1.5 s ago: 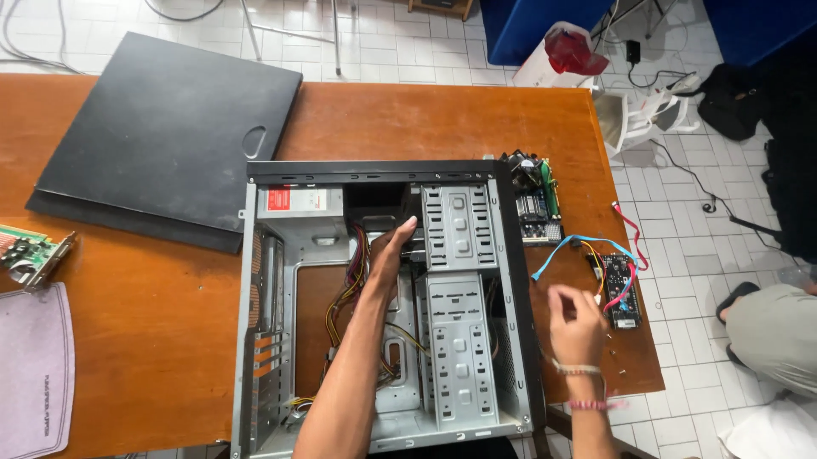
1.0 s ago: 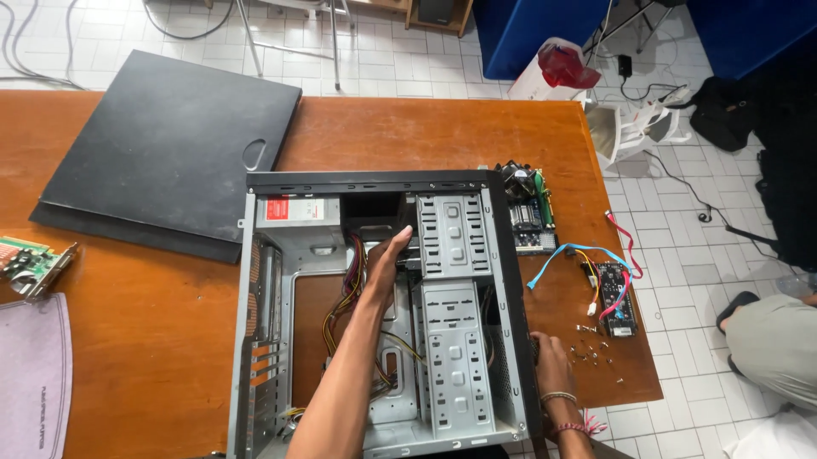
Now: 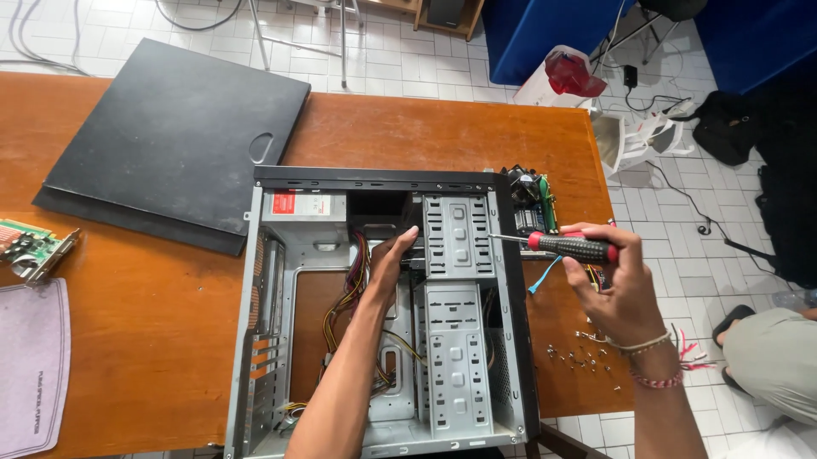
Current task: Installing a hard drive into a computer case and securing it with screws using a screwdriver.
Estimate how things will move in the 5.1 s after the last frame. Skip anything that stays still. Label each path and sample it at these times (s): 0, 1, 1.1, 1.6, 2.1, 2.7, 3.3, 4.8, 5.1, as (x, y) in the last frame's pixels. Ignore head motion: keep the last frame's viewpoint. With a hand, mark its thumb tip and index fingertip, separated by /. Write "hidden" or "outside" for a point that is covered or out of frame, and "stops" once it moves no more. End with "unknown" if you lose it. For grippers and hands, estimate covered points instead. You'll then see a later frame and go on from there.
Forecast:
red and black screwdriver: (557, 245) (540, 246) (537, 247) (521, 223) (519, 205) (515, 209) stops
left hand: (415, 234)/(418, 226) (416, 226)/(415, 242) (417, 226)/(415, 241) (417, 228)/(415, 244) stops
right hand: (566, 266)/(588, 233) (543, 260)/(563, 233) (536, 262)/(554, 235) (520, 235)/(535, 205) (509, 207)/(534, 182) (517, 221)/(512, 192) (511, 227)/(513, 184) (505, 205)/(530, 189) (516, 213)/(517, 187)

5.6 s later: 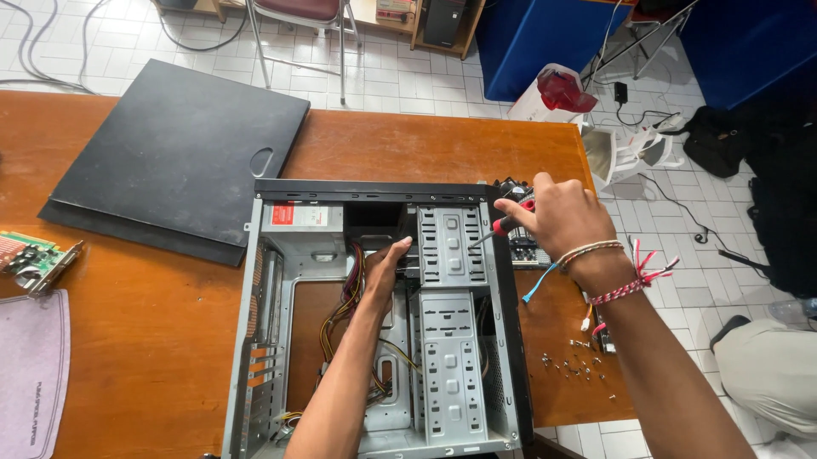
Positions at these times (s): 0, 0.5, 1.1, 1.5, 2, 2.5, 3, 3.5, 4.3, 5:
right hand: (501, 205)/(544, 206) (506, 220)/(509, 198) (508, 224)/(520, 189) (518, 223)/(516, 198) (491, 199)/(526, 200) (507, 217)/(509, 193) (500, 204)/(526, 196) (506, 221)/(513, 201) (501, 226)/(505, 203) (501, 224)/(503, 202)

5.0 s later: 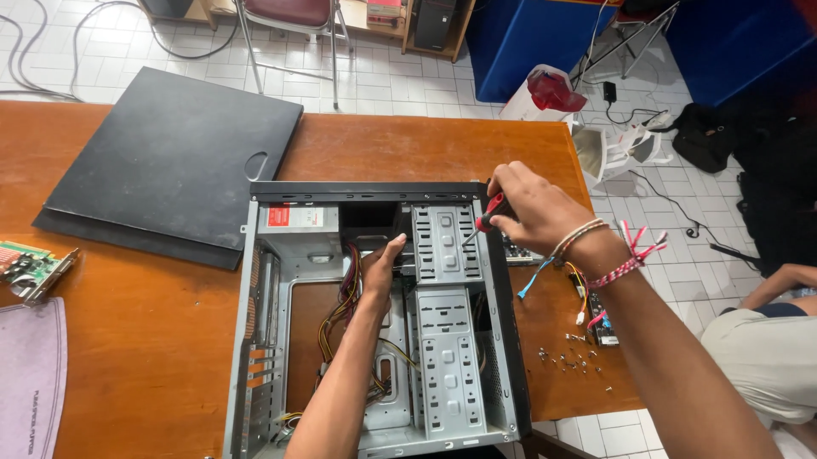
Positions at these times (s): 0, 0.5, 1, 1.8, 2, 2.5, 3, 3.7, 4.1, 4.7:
left hand: (404, 236)/(404, 247) (402, 240)/(403, 250) (402, 242)/(404, 250) (401, 242)/(404, 252) (401, 242)/(402, 253) (402, 243)/(402, 257) (403, 241)/(404, 251) (410, 246)/(401, 249) (413, 247)/(403, 253) (421, 242)/(409, 251)
right hand: (493, 219)/(495, 197) (485, 211)/(513, 201) (498, 222)/(499, 198) (496, 220)/(500, 199) (478, 206)/(512, 204) (488, 222)/(491, 200) (480, 219)/(494, 201) (499, 229)/(512, 207) (488, 224)/(511, 209) (496, 229)/(508, 206)

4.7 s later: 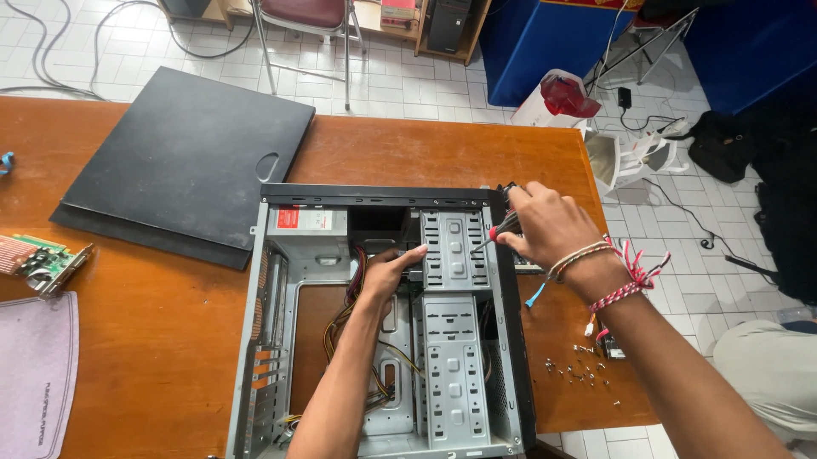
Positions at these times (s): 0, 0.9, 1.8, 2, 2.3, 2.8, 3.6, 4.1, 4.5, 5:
red and black screwdriver: (504, 226) (501, 225) (492, 225) (495, 226) (494, 225) (580, 344) hidden hidden hidden hidden
left hand: (429, 248)/(416, 257) (428, 249)/(414, 255) (426, 250)/(413, 255) (427, 249)/(414, 255) (431, 249)/(418, 254) (426, 249)/(422, 253) (426, 249)/(413, 248) (427, 250)/(410, 240) stops
right hand: (505, 237)/(518, 215) (491, 234)/(512, 216) (496, 238)/(501, 213) (497, 237)/(506, 214) (492, 235)/(505, 215) (581, 352)/(592, 345) (517, 402)/(522, 392) (542, 393)/(545, 387) (531, 387)/(536, 380) (549, 366)/(552, 369)

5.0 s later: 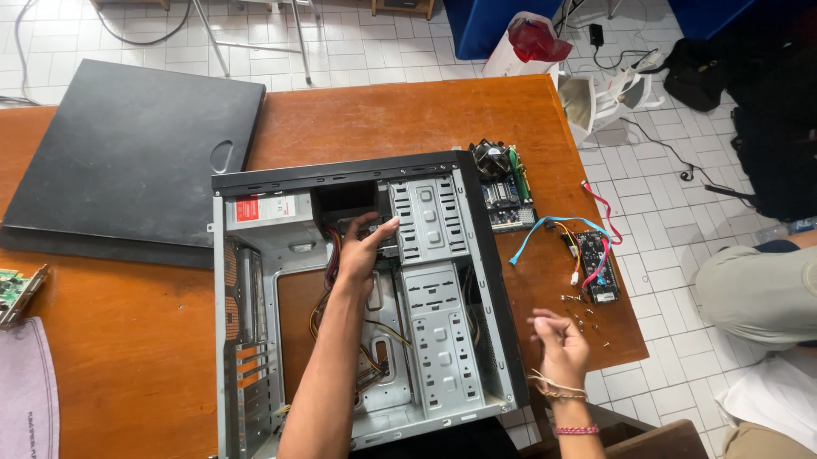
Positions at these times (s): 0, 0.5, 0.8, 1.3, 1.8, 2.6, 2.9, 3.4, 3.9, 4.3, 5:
small metal screw: (531, 320) (558, 325) (530, 313) hidden hidden hidden hidden hidden hidden hidden hidden
small metal screw: hidden hidden hidden hidden hidden (564, 288) (546, 277) (526, 274) (520, 314) (492, 297) (418, 222)
right hand: (538, 323)/(541, 325) (560, 331)/(565, 307) (535, 319)/(543, 313) (517, 335)/(523, 336) (569, 320)/(570, 318) (559, 293)/(568, 292) (543, 277)/(555, 274) (523, 279)/(533, 270) (507, 319)/(528, 313) (490, 308)/(500, 295) (424, 223)/(419, 220)

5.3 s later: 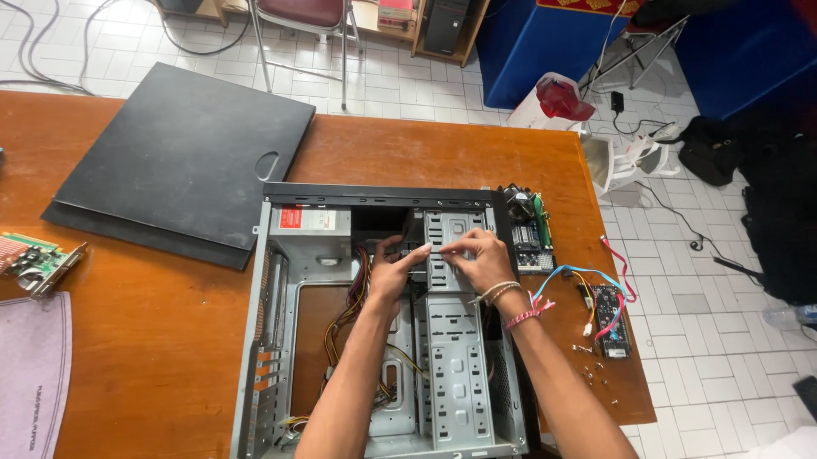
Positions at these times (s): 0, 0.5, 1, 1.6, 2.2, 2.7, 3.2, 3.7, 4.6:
right hand: (443, 258)/(442, 251) (443, 259)/(440, 251) (445, 256)/(442, 250) (446, 255)/(440, 248) (444, 256)/(438, 251) (440, 253)/(442, 253) (446, 252)/(444, 257) (453, 251)/(447, 251) (447, 248)/(462, 257)

